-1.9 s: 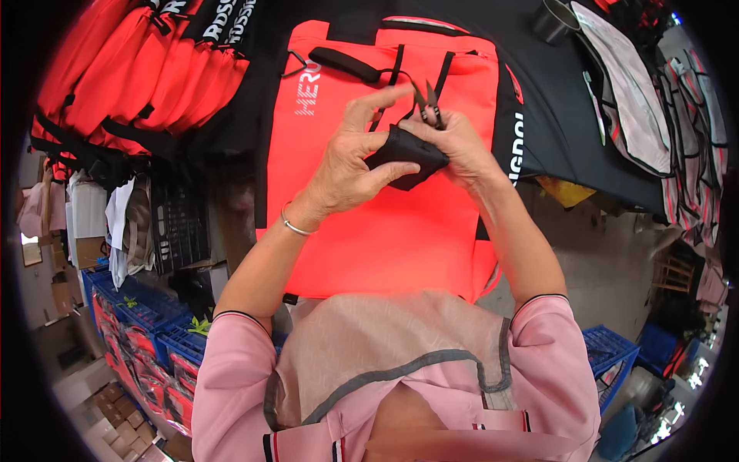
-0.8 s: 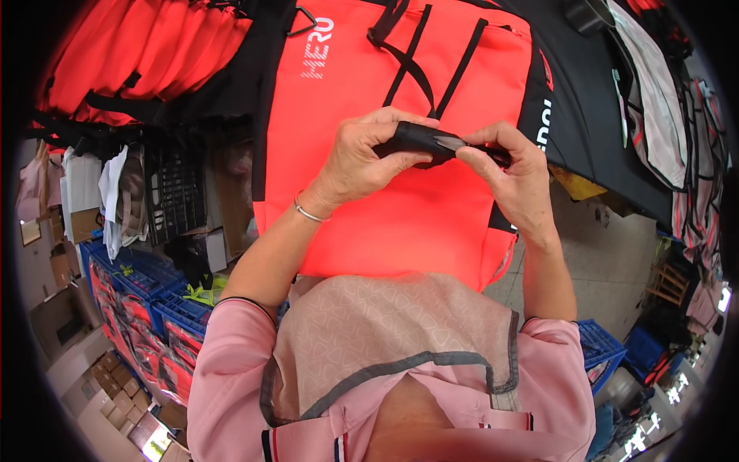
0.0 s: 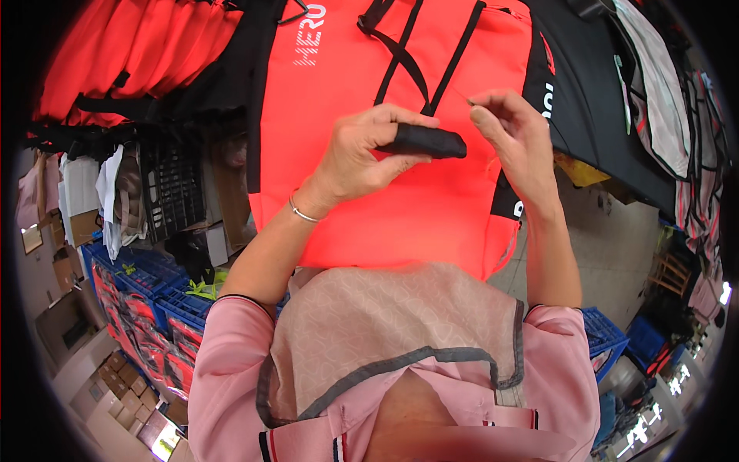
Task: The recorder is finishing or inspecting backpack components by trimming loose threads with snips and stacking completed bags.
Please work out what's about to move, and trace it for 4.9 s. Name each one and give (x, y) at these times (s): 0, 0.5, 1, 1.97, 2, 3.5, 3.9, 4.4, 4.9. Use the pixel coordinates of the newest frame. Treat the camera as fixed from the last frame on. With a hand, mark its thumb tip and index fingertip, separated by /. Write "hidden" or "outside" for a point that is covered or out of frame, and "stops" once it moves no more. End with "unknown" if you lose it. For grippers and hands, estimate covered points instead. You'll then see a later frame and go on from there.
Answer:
thread snips: (487, 112) (550, 188) (580, 238) (509, 151) (503, 154) (473, 197) (492, 192) (488, 199) (481, 191)
left hand: (423, 161)/(436, 142) (401, 160)/(431, 155) (418, 163)/(451, 161) (439, 182)/(439, 140) (437, 181)/(442, 144) (422, 180)/(452, 162) stops
right hand: (465, 115)/(469, 106) (551, 208)/(542, 212) (573, 242)/(580, 234) (476, 162)/(490, 139) (480, 167)/(496, 143) (473, 201)/(476, 185) (484, 201)/(499, 188) (480, 205)/(495, 198) (473, 199)/(485, 188)

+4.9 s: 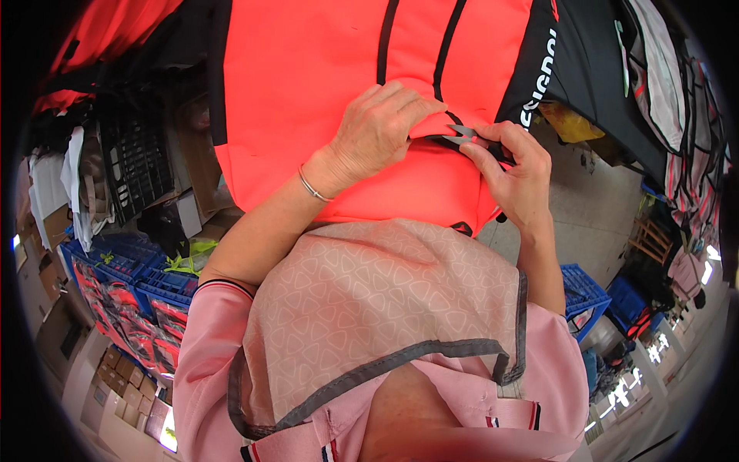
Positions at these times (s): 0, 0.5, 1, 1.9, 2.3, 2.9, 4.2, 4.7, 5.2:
thread snips: (476, 139) (491, 106) (468, 109) (490, 81) (469, 84) (495, 103) (473, 131) (476, 125) (493, 139)
left hand: (406, 122)/(441, 103) (431, 124)/(429, 98) (430, 125)/(431, 102) (443, 111)/(433, 100) (443, 109)/(421, 110) (439, 124)/(436, 101) (419, 134)/(434, 117) (421, 135)/(432, 115) (435, 112)/(427, 95)
right hand: (468, 147)/(481, 136) (481, 113)/(497, 102) (470, 118)/(484, 106) (484, 86)/(492, 84) (462, 93)/(479, 82) (484, 110)/(493, 96) (467, 140)/(474, 127) (468, 133)/(478, 119) (468, 163)/(479, 124)

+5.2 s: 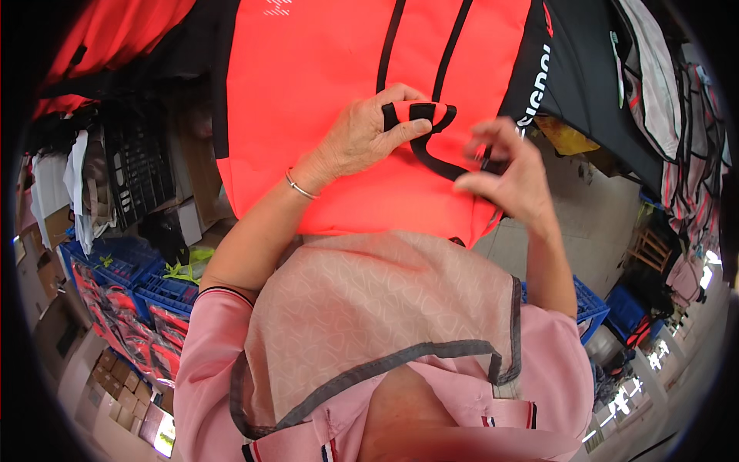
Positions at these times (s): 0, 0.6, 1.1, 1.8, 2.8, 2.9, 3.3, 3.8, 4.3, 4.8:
thread snips: (487, 154) (522, 54) (453, 48) (490, 75) (472, 171) (474, 172) (462, 129) (495, 124) (496, 167) (491, 169)
left hand: (430, 127)/(424, 110) (405, 89)/(414, 99) (439, 147)/(444, 134) (423, 170)/(428, 152) (419, 161)/(410, 167) (421, 160)/(412, 167) (412, 144)/(428, 140) (442, 135)/(458, 111) (444, 136)/(471, 117) (443, 134)/(471, 118)
right hand: (463, 178)/(474, 139) (518, 59)/(513, 38) (453, 52)/(445, 36) (482, 86)/(475, 71) (467, 177)/(477, 169) (469, 175)/(478, 169) (452, 139)/(454, 119) (484, 128)/(490, 108) (490, 172)/(501, 164) (487, 171)/(495, 173)

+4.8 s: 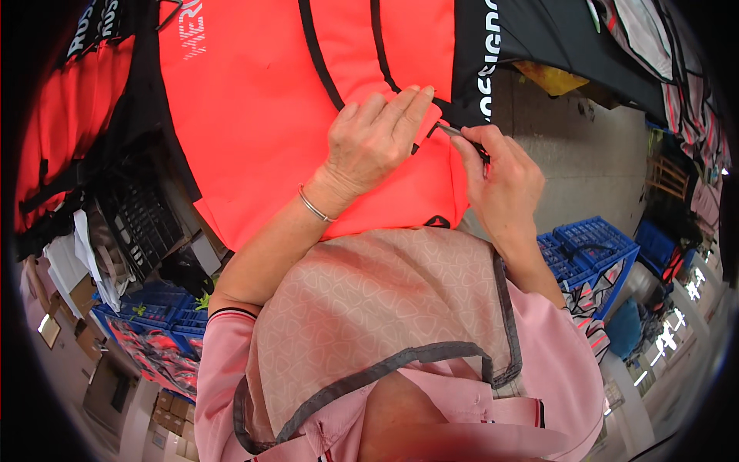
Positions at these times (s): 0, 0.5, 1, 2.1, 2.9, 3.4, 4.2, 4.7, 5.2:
thread snips: (464, 136) (459, 127) (426, 98) (443, 85) (442, 90) outside outside hidden outside
neon red backpack with black straps: (326, 102) (327, 96) (329, 90) (327, 90) (326, 92) (324, 70) (314, 62) (301, 46) (286, 54)
left hand: (403, 112)/(426, 87) (402, 114)/(422, 86) (424, 123)/(424, 102) (421, 113)/(417, 93) (422, 117)/(420, 95) (431, 188)/(440, 143) (232, 13)/(226, 4) outside unknown
right hand: (460, 139)/(470, 138) (438, 128)/(445, 104) (448, 97)/(433, 81) (437, 93)/(452, 80) (445, 94)/(456, 84) outside outside outside outside

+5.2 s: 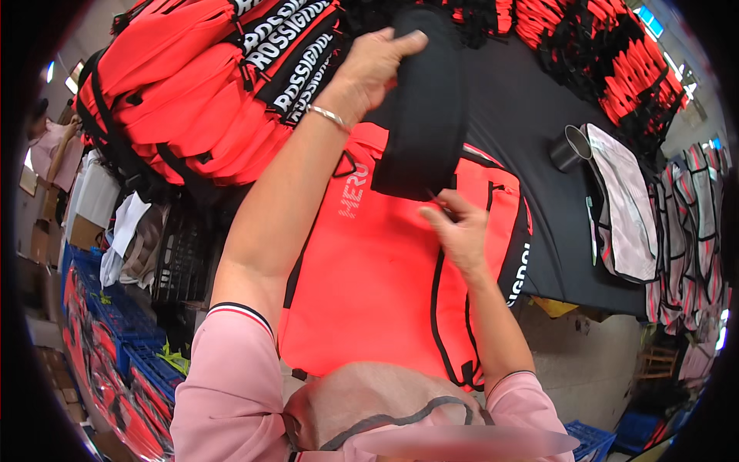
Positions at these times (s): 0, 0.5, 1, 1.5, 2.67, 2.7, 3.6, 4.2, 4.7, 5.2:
thread snips: (443, 204) (478, 230) (445, 239) (440, 280) (464, 308) (465, 311) (430, 277) (451, 314) (439, 330) (439, 329)
neon red backpack with black straps: (402, 254) (403, 262) (399, 271) (401, 278) (397, 302) (397, 302) (388, 299) (398, 290) stops
left hand: (425, 37)/(416, 40) (432, 292)/(434, 256) (404, 280)/(402, 259) (408, 289)/(414, 272) (325, 330)/(344, 312) (316, 329)/(329, 307) (389, 351)/(392, 324) (379, 315)/(380, 318) (384, 314)/(382, 318) (386, 315)/(377, 322)
right hand: (433, 202)/(436, 196) (453, 231)/(453, 240) (449, 246)/(439, 240) (435, 285)/(443, 278) (441, 310)/(448, 304) (441, 311)/(449, 305) (404, 286)/(420, 267) (436, 323)/(447, 306) (433, 339)/(446, 324) (436, 336)/(447, 322)

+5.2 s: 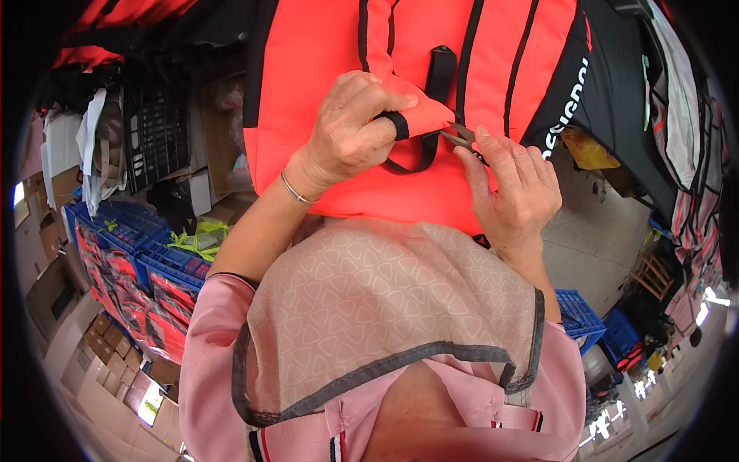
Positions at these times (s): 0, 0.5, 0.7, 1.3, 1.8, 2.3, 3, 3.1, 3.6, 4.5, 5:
thread snips: (471, 141) (469, 143) (469, 142) (462, 114) (462, 113) (457, 87) (448, 113) (450, 114) (457, 110) (438, 116) (450, 126)
left hand: (393, 118)/(380, 128) (391, 120)/(378, 130) (391, 119)/(381, 128) (406, 117)/(423, 94) (404, 124)/(415, 98) (403, 123)/(402, 104) (406, 128)/(407, 112) (407, 129)/(408, 113) (399, 134)/(404, 114) (395, 149)/(408, 131) (399, 142)/(408, 128)
right hand: (465, 151)/(483, 131) (461, 153)/(477, 133) (458, 152)/(475, 134) (456, 124)/(462, 107) (448, 122)/(459, 106) (463, 91)/(452, 93) (441, 118)/(450, 117) (442, 119)/(448, 120) (447, 119)/(451, 116) (434, 126)/(440, 119) (447, 129)/(450, 122)

